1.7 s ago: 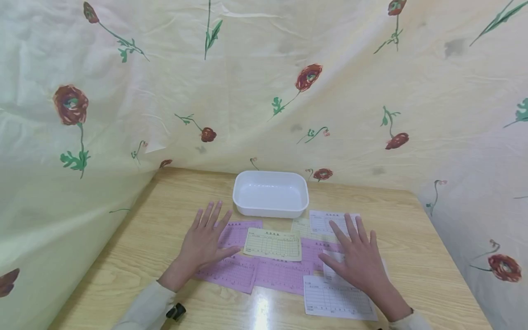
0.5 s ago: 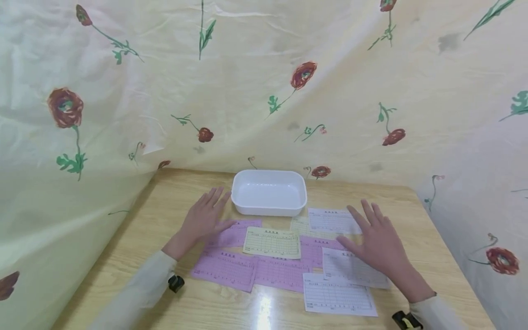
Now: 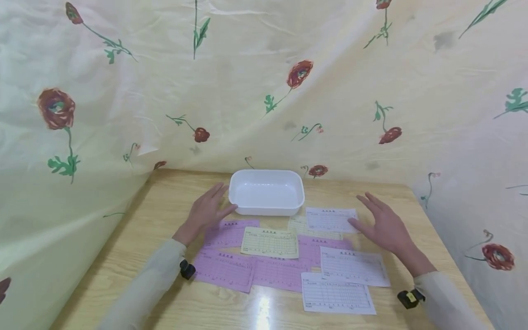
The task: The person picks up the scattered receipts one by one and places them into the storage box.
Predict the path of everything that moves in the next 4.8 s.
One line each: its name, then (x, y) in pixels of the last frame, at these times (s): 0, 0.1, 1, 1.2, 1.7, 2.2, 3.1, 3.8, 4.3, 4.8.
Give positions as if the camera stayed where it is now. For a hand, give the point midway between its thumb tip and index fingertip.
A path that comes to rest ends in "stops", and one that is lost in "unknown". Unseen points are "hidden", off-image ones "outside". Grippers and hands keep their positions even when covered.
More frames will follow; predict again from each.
white paper receipt: (333, 220) (333, 220) (333, 220) (333, 220) (333, 220) (335, 219) (340, 207) (340, 186) (322, 175) (298, 171)
right hand: (362, 209) (364, 207) (363, 208) (362, 210) (362, 214) (365, 218) (372, 205) (374, 186) (355, 177) (330, 173)

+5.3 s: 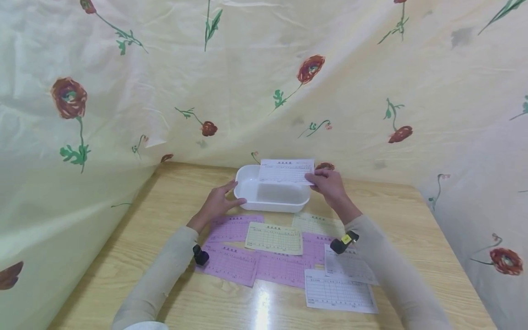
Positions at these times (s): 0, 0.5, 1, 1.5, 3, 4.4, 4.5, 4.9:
white paper receipt: (286, 172) (274, 178) (267, 184) (264, 191) (267, 195) stops
right hand: (317, 175) (302, 180) (293, 184) (287, 186) (310, 210) (307, 232) stops

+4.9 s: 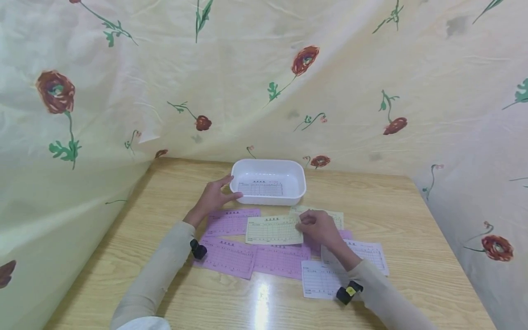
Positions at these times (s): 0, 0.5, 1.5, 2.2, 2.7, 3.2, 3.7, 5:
yellow paper receipt: (275, 230) (276, 223) (280, 193) (277, 172) (270, 171) (263, 174) (260, 180) (260, 187)
right hand: (307, 223) (308, 218) (317, 191) (310, 170) (302, 168) (293, 171) (288, 175) (287, 174)

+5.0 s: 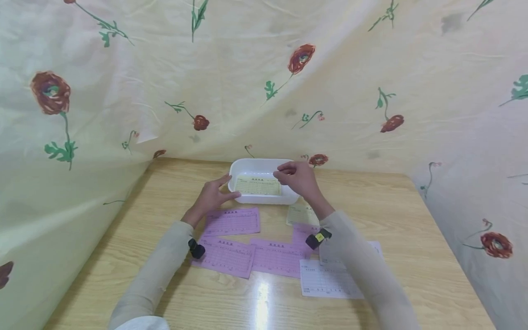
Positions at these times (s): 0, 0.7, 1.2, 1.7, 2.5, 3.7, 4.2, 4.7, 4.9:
pink paper receipt: (224, 257) (224, 257) (224, 257) (224, 257) (223, 257) (241, 246) (258, 227) (273, 208) (274, 202)
right hand: (284, 173) (275, 212) (269, 237) (265, 244) (257, 249) (275, 235) (288, 218) (299, 199) (300, 192)

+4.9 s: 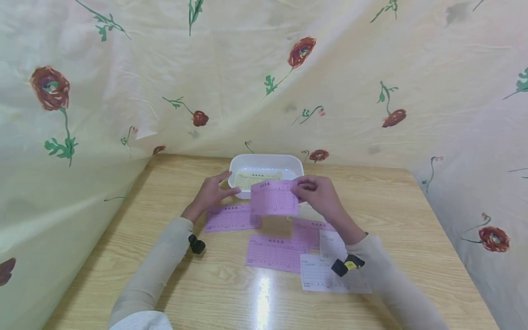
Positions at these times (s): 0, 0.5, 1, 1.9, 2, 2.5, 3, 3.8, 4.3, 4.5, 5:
pink paper receipt: (274, 198) (273, 178) (272, 166) (262, 172) (261, 174) (259, 179) stops
right hand: (301, 188) (302, 167) (299, 156) (287, 162) (286, 164) (286, 166) (290, 163) (327, 178) (360, 204) (371, 213) (387, 231)

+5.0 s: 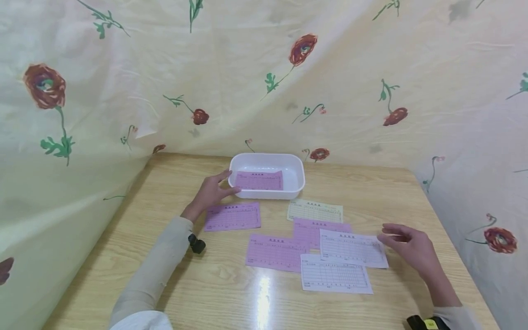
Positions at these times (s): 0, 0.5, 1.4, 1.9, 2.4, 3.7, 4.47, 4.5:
white paper receipt: (353, 248) (353, 248) (355, 247) (348, 231) (338, 211) (299, 174) (272, 164) (271, 163)
right hand: (389, 231) (387, 238) (387, 241) (382, 230) (373, 211) (333, 172) (305, 162) (304, 162)

